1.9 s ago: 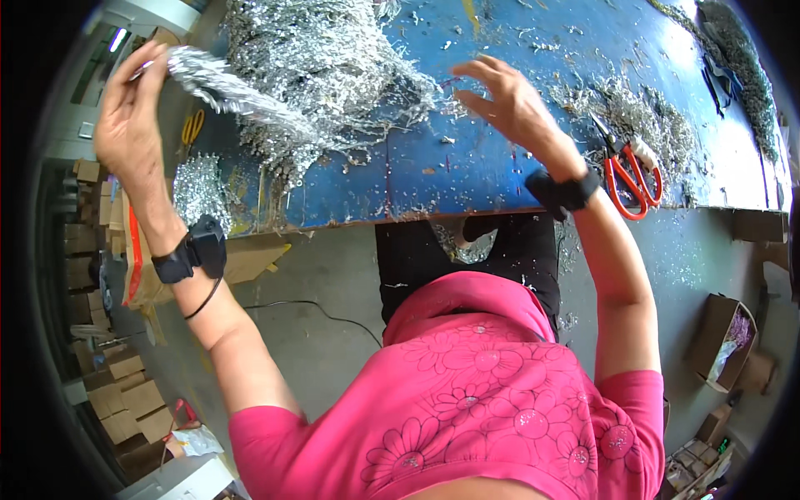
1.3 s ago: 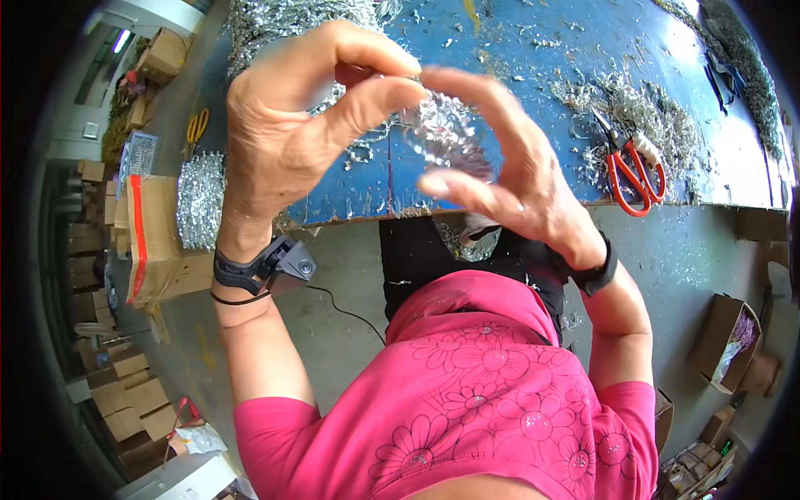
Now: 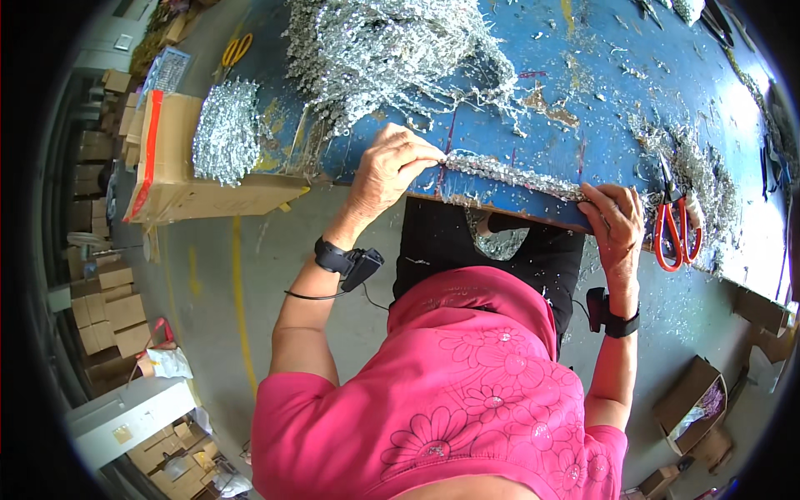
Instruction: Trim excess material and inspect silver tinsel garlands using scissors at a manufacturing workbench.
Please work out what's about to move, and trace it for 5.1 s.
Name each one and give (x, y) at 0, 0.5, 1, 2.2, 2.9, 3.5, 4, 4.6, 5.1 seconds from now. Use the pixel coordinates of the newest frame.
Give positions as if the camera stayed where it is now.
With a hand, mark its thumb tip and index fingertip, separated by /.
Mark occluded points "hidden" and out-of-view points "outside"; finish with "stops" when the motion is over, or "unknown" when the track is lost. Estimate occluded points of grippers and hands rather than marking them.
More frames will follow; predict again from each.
red-handled scissors: (674, 217) (674, 217) (674, 225) (619, 295) (563, 278) (564, 267) stops
silver tinsel bundle: (512, 175) (523, 180) (530, 182) (539, 183) (510, 182) (499, 175) stops
left hand: (432, 162)/(437, 156) (418, 161)/(425, 156) (437, 160)/(441, 157) (551, 204)/(561, 167) (562, 205)/(575, 198) (559, 204)/(581, 200) (557, 202)/(578, 198) (555, 205)/(577, 203) (560, 212)/(581, 211)
right hand: (586, 206)/(588, 185) (594, 216)/(605, 191) (681, 233)/(690, 211) (630, 286)/(599, 276) (535, 306)/(556, 262) (546, 273)/(553, 267) (552, 273)/(557, 275) (548, 285)/(554, 271) (551, 274)/(557, 265)

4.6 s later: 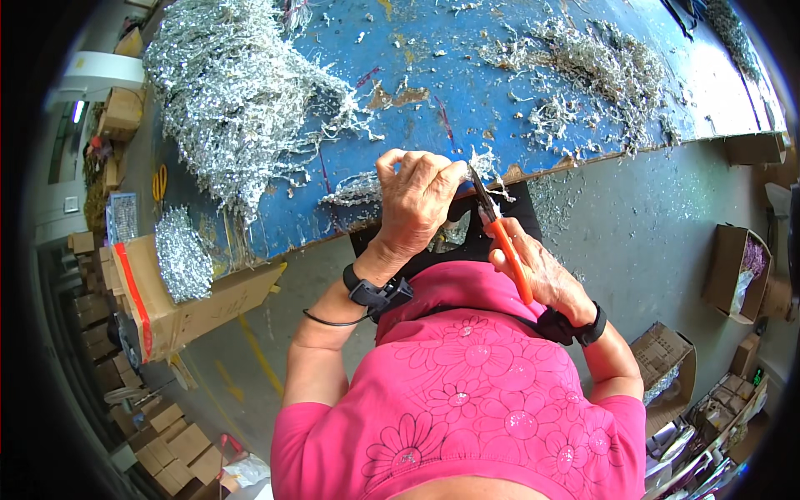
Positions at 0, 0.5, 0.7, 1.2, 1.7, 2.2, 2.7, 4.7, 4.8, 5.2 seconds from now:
red-handled scissors: (499, 232) (503, 226) (508, 218) (520, 212) (513, 222) (485, 235) (475, 229) (575, 134) (573, 131) (577, 136)
silver tinsel bundle: (378, 186) (382, 185) (376, 187) (361, 182) (352, 180) (351, 179) (384, 177) (396, 178) stops
left hand: (452, 179)/(464, 167) (461, 183)/(473, 171) (456, 179)/(463, 160) (438, 177)/(443, 162) (431, 182)/(431, 167) (422, 161)/(426, 152) (417, 169)/(413, 143) (330, 203)/(330, 181) stops
right hand: (484, 257)/(494, 237) (487, 243)/(495, 230) (494, 230)/(499, 226) (511, 228)/(505, 215) (504, 242)/(500, 223) (477, 265)/(488, 239) (464, 254)/(483, 237) (571, 151)/(583, 119) (559, 155)/(569, 123) (473, 185)/(478, 175)

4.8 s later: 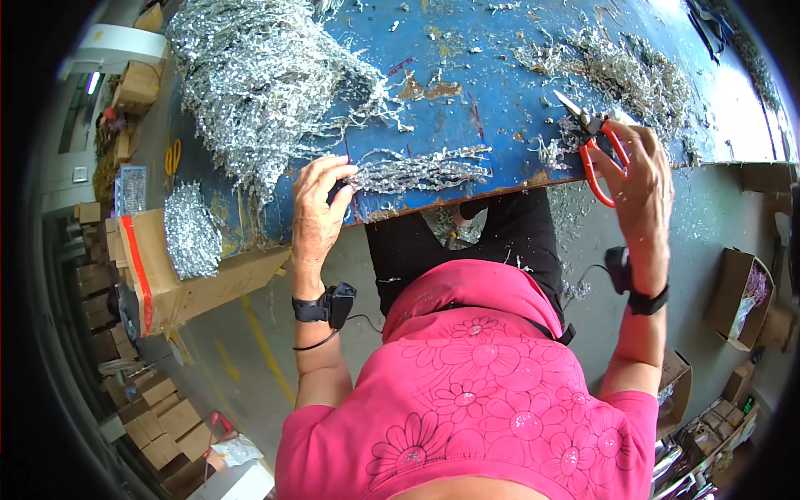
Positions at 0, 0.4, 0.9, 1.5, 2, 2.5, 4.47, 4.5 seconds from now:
red-handled scissors: (602, 142) (606, 148) (606, 148) (598, 147) (619, 148) (524, 231) (599, 157) (602, 152)
silver tinsel bundle: (419, 171) (420, 173) (407, 154) (424, 164) (414, 159) (413, 160) (452, 169) (449, 169)
left hand: (350, 190)/(352, 169) (350, 187)/(351, 171) (471, 187)/(480, 164) (458, 164)/(459, 157) (463, 156)/(464, 148) (465, 157)/(468, 152) (445, 157)/(450, 131) (440, 158)/(445, 133)
right hand: (585, 164)/(598, 133) (498, 185)/(504, 176) (494, 186)/(500, 178) (616, 171)/(626, 140) (610, 171)/(630, 146) (509, 265)/(525, 221) (597, 168)/(617, 140) (598, 164)/(619, 135)

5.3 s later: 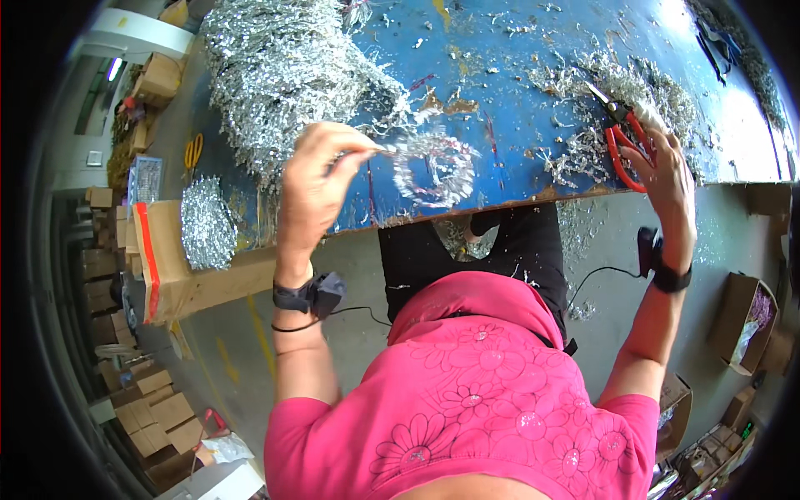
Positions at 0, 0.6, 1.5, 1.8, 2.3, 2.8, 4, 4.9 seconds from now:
silver tinsel bundle: (432, 167) (410, 226) hidden hidden hidden hidden hidden hidden
silver tinsel bundle: hidden hidden hidden hidden (404, 108) (417, 129) (263, 165) (365, 170)
left hand: (364, 159)/(364, 152) (405, 230)/(414, 205) (210, 176)/(205, 171) (401, 146)/(386, 116) (396, 106)/(415, 95) (430, 189)/(440, 169) (242, 173)/(233, 163) (306, 163)/(299, 147)
right hand: (630, 149)/(644, 120) (410, 236)/(418, 242) (550, 165)/(552, 156) (549, 161)/(550, 153) (498, 166)/(497, 150) (479, 145)/(469, 133) (517, 177)/(516, 154) (412, 215)/(404, 201)

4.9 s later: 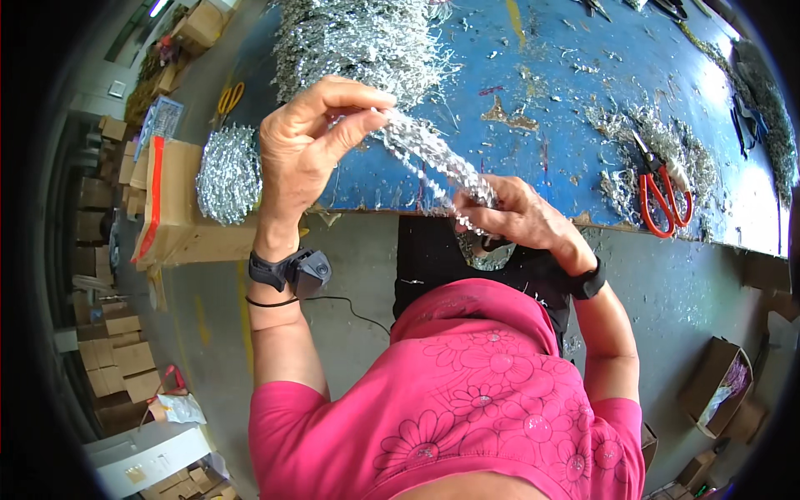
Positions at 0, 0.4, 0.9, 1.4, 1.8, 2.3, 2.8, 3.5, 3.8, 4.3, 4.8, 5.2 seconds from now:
silver tinsel bundle: (435, 155) (432, 147) (394, 167) (485, 180) (483, 183) (486, 187) (475, 186) (487, 186) (491, 187) (489, 181) (479, 187) (483, 189)
left hand: (390, 129)/(391, 111) (348, 119)/(343, 101) (365, 145)/(373, 123) (410, 182)/(412, 173) (410, 184)/(413, 177) (409, 189)/(416, 182) (400, 188)/(404, 181) stops
right hand: (461, 210)/(452, 196) (525, 207)/(521, 197) (375, 206)/(383, 149) (550, 207)/(540, 179) (555, 202)/(544, 169) (565, 203)/(553, 177) (555, 202)/(543, 176) (566, 203)/(560, 175) (551, 220)/(544, 198) (556, 205)/(561, 195) (541, 200)/(534, 176) (552, 208)/(547, 182)

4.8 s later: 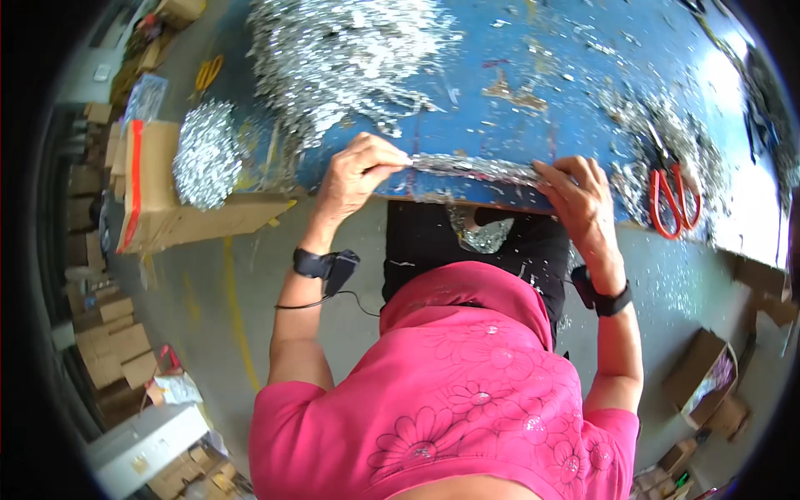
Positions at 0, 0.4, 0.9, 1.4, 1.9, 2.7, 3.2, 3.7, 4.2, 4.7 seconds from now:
red-handled scissors: (669, 187) (669, 187) (669, 187) (669, 187) (669, 187) (691, 229) (557, 278) (554, 263) stops
left hand: (395, 167)/(400, 161) (400, 167)/(405, 160) (402, 164)/(406, 159) (435, 156)/(439, 136) (529, 184)/(535, 175) (528, 182)/(539, 171) (531, 182)/(542, 173) (533, 193)/(555, 188) (530, 196)/(550, 193) (528, 192)/(548, 191)
right hand: (545, 187)/(539, 161) (555, 195)/(552, 168) (562, 198)/(559, 171) (552, 193)/(548, 166) (613, 187)/(629, 159) (682, 230)/(690, 218) (529, 304)/(540, 255) (522, 283)/(531, 251) (535, 265)/(547, 272) (531, 280)/(541, 268)

